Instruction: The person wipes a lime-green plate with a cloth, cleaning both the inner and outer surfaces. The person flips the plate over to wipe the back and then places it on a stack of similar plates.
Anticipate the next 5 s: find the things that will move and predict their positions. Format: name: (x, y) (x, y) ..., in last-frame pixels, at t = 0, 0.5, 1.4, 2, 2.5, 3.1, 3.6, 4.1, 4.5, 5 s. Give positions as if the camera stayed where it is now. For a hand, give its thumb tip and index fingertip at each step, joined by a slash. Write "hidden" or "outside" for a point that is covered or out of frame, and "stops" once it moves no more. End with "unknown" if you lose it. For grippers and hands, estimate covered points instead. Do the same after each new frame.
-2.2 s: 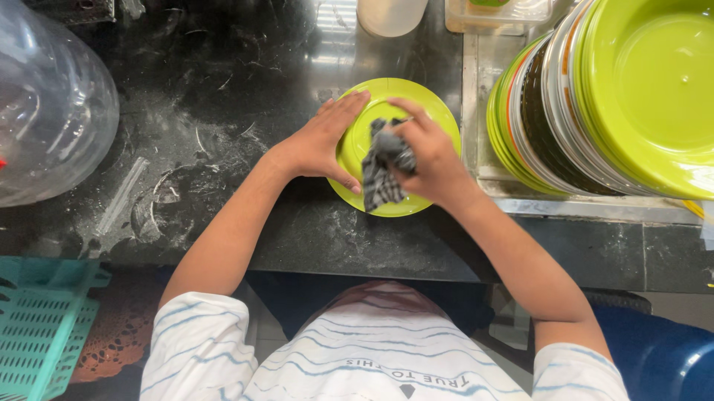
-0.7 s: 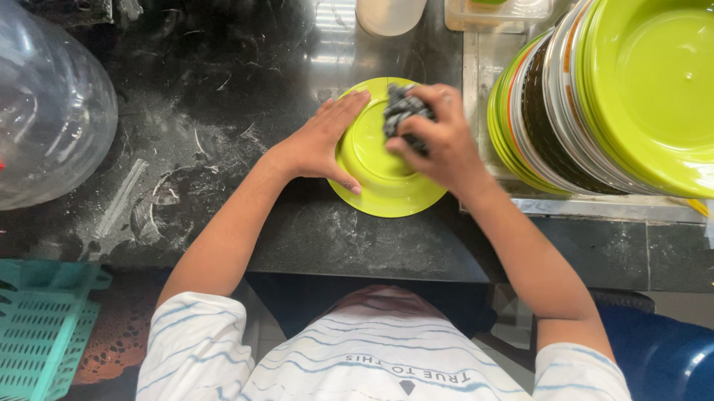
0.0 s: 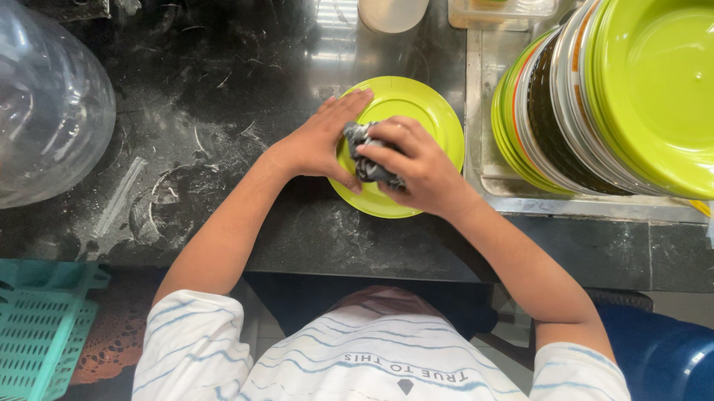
gray and white striped cloth: (374, 154) (387, 144) (404, 130) (388, 135) (372, 150) (412, 123) (380, 141) (377, 147) (378, 155) (404, 124)
right hand: (391, 180)/(372, 148) (397, 171)/(388, 120) (401, 160)/(396, 126) (401, 169)/(391, 154) (383, 171)/(402, 164) (404, 146)/(411, 103) (395, 175)/(386, 132) (396, 175)/(392, 148) (392, 178)/(394, 154) (407, 157)/(410, 125)

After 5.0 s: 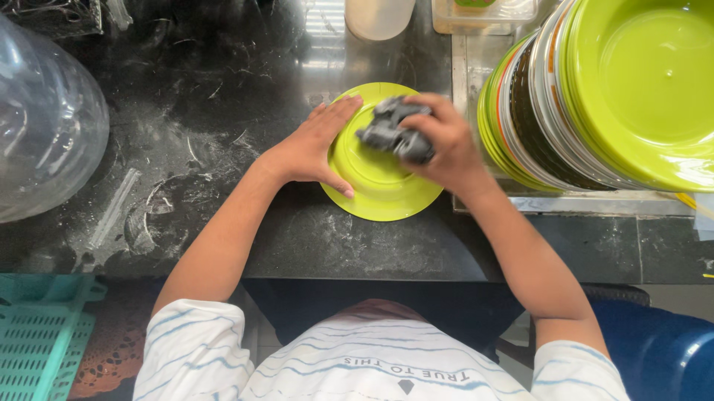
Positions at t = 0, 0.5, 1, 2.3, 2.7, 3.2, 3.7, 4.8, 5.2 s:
gray and white striped cloth: (396, 128) (402, 119) (372, 136) (359, 157) (359, 156) (369, 150) (398, 123) (356, 165) (355, 164)
right hand: (399, 161)/(401, 130) (403, 155)/(406, 121) (386, 169)/(383, 131) (385, 183)/(377, 151) (382, 186)/(379, 153) (387, 177)/(384, 143) (396, 154)/(400, 121) (378, 190)/(370, 162) (380, 188)/(372, 158)

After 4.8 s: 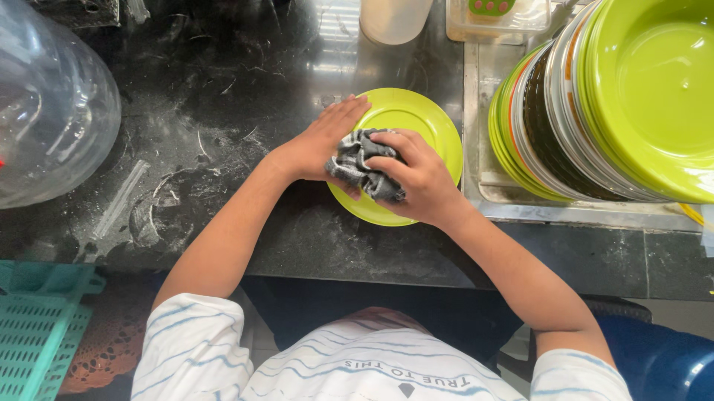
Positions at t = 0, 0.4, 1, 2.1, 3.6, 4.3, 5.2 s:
gray and white striped cloth: (365, 164) (364, 163) (402, 123) (374, 148) (376, 160) (382, 148) (380, 154)
right hand: (386, 190)/(380, 161) (388, 188)/(381, 158) (404, 159)/(408, 109) (404, 181)/(402, 122) (388, 186)/(395, 167) (385, 190)/(399, 171) (397, 187)/(373, 146)

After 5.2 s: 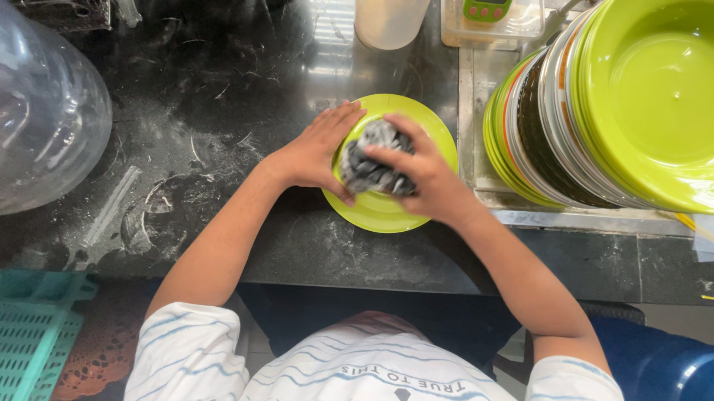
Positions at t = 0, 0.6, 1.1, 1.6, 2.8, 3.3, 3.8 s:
gray and white striped cloth: (377, 158) (397, 137) (376, 160) (372, 164) (369, 161) (387, 144) (410, 129)
right hand: (394, 192)/(370, 151) (404, 175)/(400, 148) (384, 191)/(397, 173) (387, 194)/(388, 176) (390, 189)/(382, 169) (391, 177)/(389, 147) (401, 160)/(404, 130)

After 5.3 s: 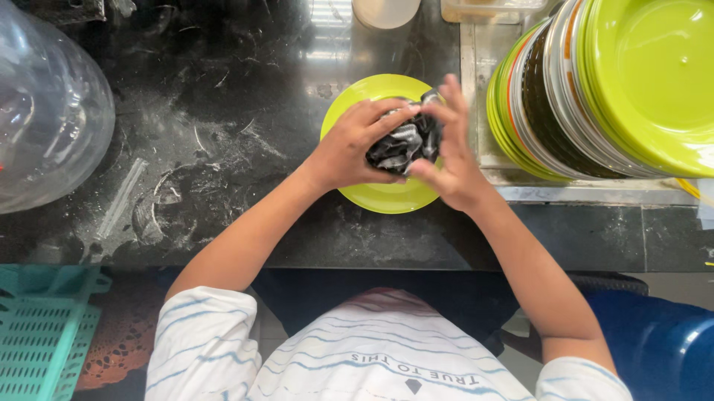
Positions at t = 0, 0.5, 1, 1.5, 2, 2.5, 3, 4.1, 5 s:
lime-green plate: (389, 144) (393, 143) (423, 100) (389, 125) (383, 135) (386, 140) (388, 142) (395, 129) (395, 130)
gray and white striped cloth: (404, 136) (372, 135) (326, 106) (328, 79) (411, 125) (400, 137) (386, 140) (377, 122) (371, 114)
left hand: (397, 178)/(413, 102) (370, 179)/(350, 122) (340, 144)/(301, 113) (348, 128)/(304, 84) (415, 163)/(414, 110) (345, 126)/(351, 70) (342, 126)/(348, 73) (335, 119)/(339, 77) (337, 119)/(337, 74)
right hand: (411, 169)/(426, 108) (417, 154)/(462, 116) (469, 120)/(488, 97) (419, 179)/(418, 182) (406, 149)/(418, 99) (416, 193)/(399, 134) (384, 170)/(378, 113) (389, 158)/(370, 92) (385, 158)/(374, 116)

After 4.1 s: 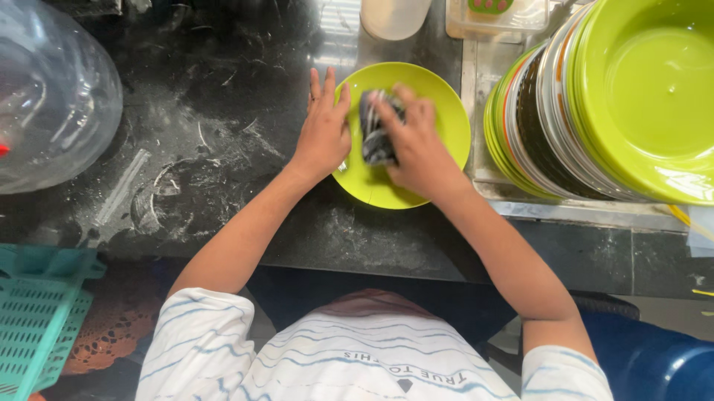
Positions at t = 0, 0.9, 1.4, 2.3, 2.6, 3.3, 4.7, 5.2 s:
lime-green plate: (398, 135) (398, 135) (397, 134) (403, 136) (406, 128) (403, 140) (401, 157) (400, 150)
gray and white striped cloth: (380, 127) (375, 119) (368, 136) (381, 140) (380, 123) (402, 130) (406, 137) (410, 142)
left hand: (340, 123)/(344, 82) (342, 124)/(342, 80) (342, 126)/(341, 76) (347, 134)/(341, 87) (350, 132)/(349, 85) (349, 142)/(354, 95) (343, 143)/(360, 92) (344, 133)/(363, 87)
right hand: (392, 163)/(374, 97) (387, 162)/(378, 121) (389, 172)/(373, 143) (405, 175)/(389, 137) (403, 152)/(388, 126) (409, 153)/(410, 131) (431, 167)/(408, 137) (425, 161)/(403, 136)

